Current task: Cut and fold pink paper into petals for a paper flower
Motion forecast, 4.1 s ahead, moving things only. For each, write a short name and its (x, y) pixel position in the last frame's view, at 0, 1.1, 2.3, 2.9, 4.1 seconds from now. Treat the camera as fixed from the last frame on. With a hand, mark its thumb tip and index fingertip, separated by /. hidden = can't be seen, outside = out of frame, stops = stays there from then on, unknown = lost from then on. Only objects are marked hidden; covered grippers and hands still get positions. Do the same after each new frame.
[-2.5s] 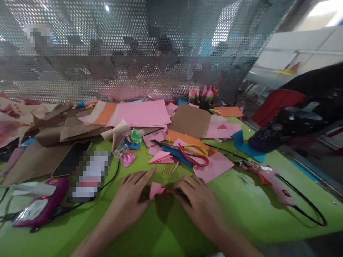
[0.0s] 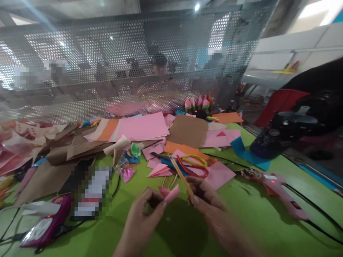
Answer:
folded pink paper petal: (170, 193) (179, 195) (145, 159) stops
folded pink paper petal: (160, 171) (160, 171) (156, 173) (171, 205) (158, 210)
yellow pencil: (182, 178) (189, 173) (193, 177) (182, 179) (158, 213)
left hand: (163, 200)/(164, 206) (187, 209)/(181, 188) (142, 181)/(143, 183) (165, 231)/(172, 223) (150, 223)/(155, 219)
right hand: (191, 194)/(188, 181) (192, 191)/(187, 186) (193, 193)/(189, 186) (179, 197)/(179, 189) (167, 215)/(163, 215)

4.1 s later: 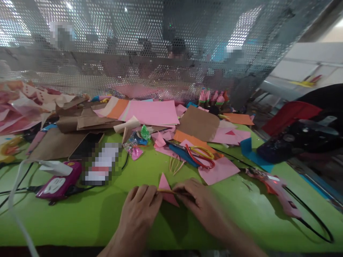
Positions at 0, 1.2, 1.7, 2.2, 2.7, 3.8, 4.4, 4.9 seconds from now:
yellow pencil: (167, 191) (167, 193) (172, 196) (166, 195) (173, 196) (174, 191) (172, 196) (170, 200)
left hand: (158, 198)/(162, 196) (153, 198)/(161, 197) (161, 206)/(170, 203) (163, 211)/(169, 207) (167, 205)/(170, 204) (165, 199)/(171, 200) (162, 199)/(170, 195) (157, 205)/(168, 200)
right hand: (177, 194)/(172, 193) (181, 201)/(172, 196) (181, 200)/(170, 197) (182, 199)/(174, 198) (189, 201)/(173, 200) (177, 195)/(174, 195) (178, 199)/(175, 200) (180, 201)/(176, 204)

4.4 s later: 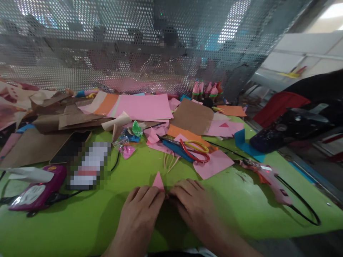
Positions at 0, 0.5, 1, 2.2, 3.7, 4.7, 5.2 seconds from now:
left hand: (156, 198)/(164, 193) (151, 204)/(163, 198) (148, 203)/(162, 200) (149, 204)/(161, 202) (149, 205)/(160, 201) (149, 198)/(162, 194) (150, 195)/(157, 196)
right hand: (173, 196)/(170, 198) (175, 199)/(172, 202) (174, 198)/(172, 200) (174, 200)/(170, 202) (168, 204)/(167, 206) (174, 214)/(160, 201) (170, 208)/(159, 197)

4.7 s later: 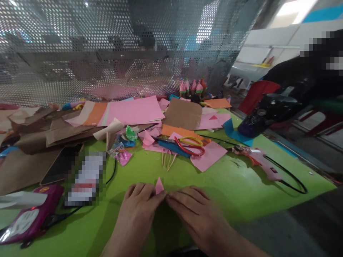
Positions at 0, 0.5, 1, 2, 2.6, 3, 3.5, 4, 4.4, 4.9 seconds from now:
folded pink paper petal: (159, 187) (160, 187) (160, 185) (165, 178) (165, 180) (164, 177) (165, 175) (166, 174) (166, 170) (164, 168)
yellow pencil: hidden hidden (156, 191) hidden hidden hidden hidden hidden hidden (166, 175)
left hand: (152, 199)/(165, 193) (154, 196)/(160, 196) (161, 210)/(166, 195) (161, 186)/(166, 174) (155, 195)/(164, 180) (160, 187)/(164, 176) (166, 187)/(164, 169) (167, 185)/(165, 166) (169, 184)/(166, 163) (161, 177)/(158, 155)
right hand: (179, 210)/(164, 199) (175, 205)/(162, 196) (174, 200)/(163, 190) (174, 198)/(165, 180) (176, 197)/(167, 177) (176, 196)/(166, 178) (172, 190)/(166, 174) (175, 186)/(169, 175) (176, 179)/(170, 170) (177, 171)/(174, 170)

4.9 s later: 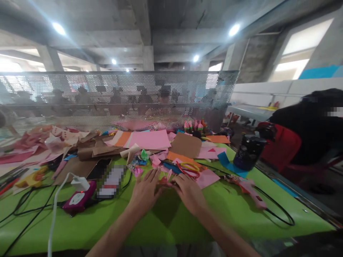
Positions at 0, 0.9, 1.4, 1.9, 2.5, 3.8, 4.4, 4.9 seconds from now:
folded pink paper petal: (164, 181) (158, 157) (159, 159) (166, 161) (162, 163) (168, 167) (160, 160) (162, 161)
yellow pencil: (165, 186) (177, 152) hidden hidden hidden hidden hidden hidden
left hand: (161, 186)/(161, 170) (158, 153)/(161, 153) (156, 153)/(157, 154) (164, 161)/(169, 154) (163, 161)/(164, 166) (166, 163)/(166, 165) (159, 157)/(161, 158) (162, 160)/(160, 154)
right hand: (174, 184)/(171, 184) (184, 153)/(181, 155) (161, 163)/(161, 154) (163, 163)/(165, 163) (169, 159)/(167, 158) (167, 160)/(168, 162) (171, 160)/(169, 160) (172, 158)/(167, 157)

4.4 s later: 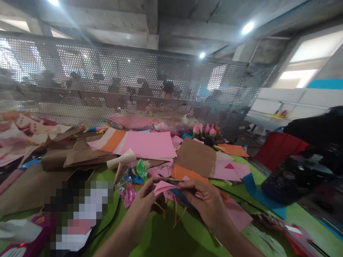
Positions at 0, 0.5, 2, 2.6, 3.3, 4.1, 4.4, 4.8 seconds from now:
folded pink paper petal: (165, 188) (169, 191) (166, 256) outside outside (159, 255) (157, 252) (157, 256)
yellow pencil: hidden hidden (184, 182) (183, 181) (170, 231) outside outside outside
left hand: (165, 185)/(166, 181) (170, 192)/(164, 175) outside outside outside outside outside outside/(143, 252)
right hand: (183, 190)/(178, 189) (186, 189)/(177, 185) (192, 183)/(187, 181) (185, 182)/(183, 177) (184, 234)/(178, 232) outside outside outside

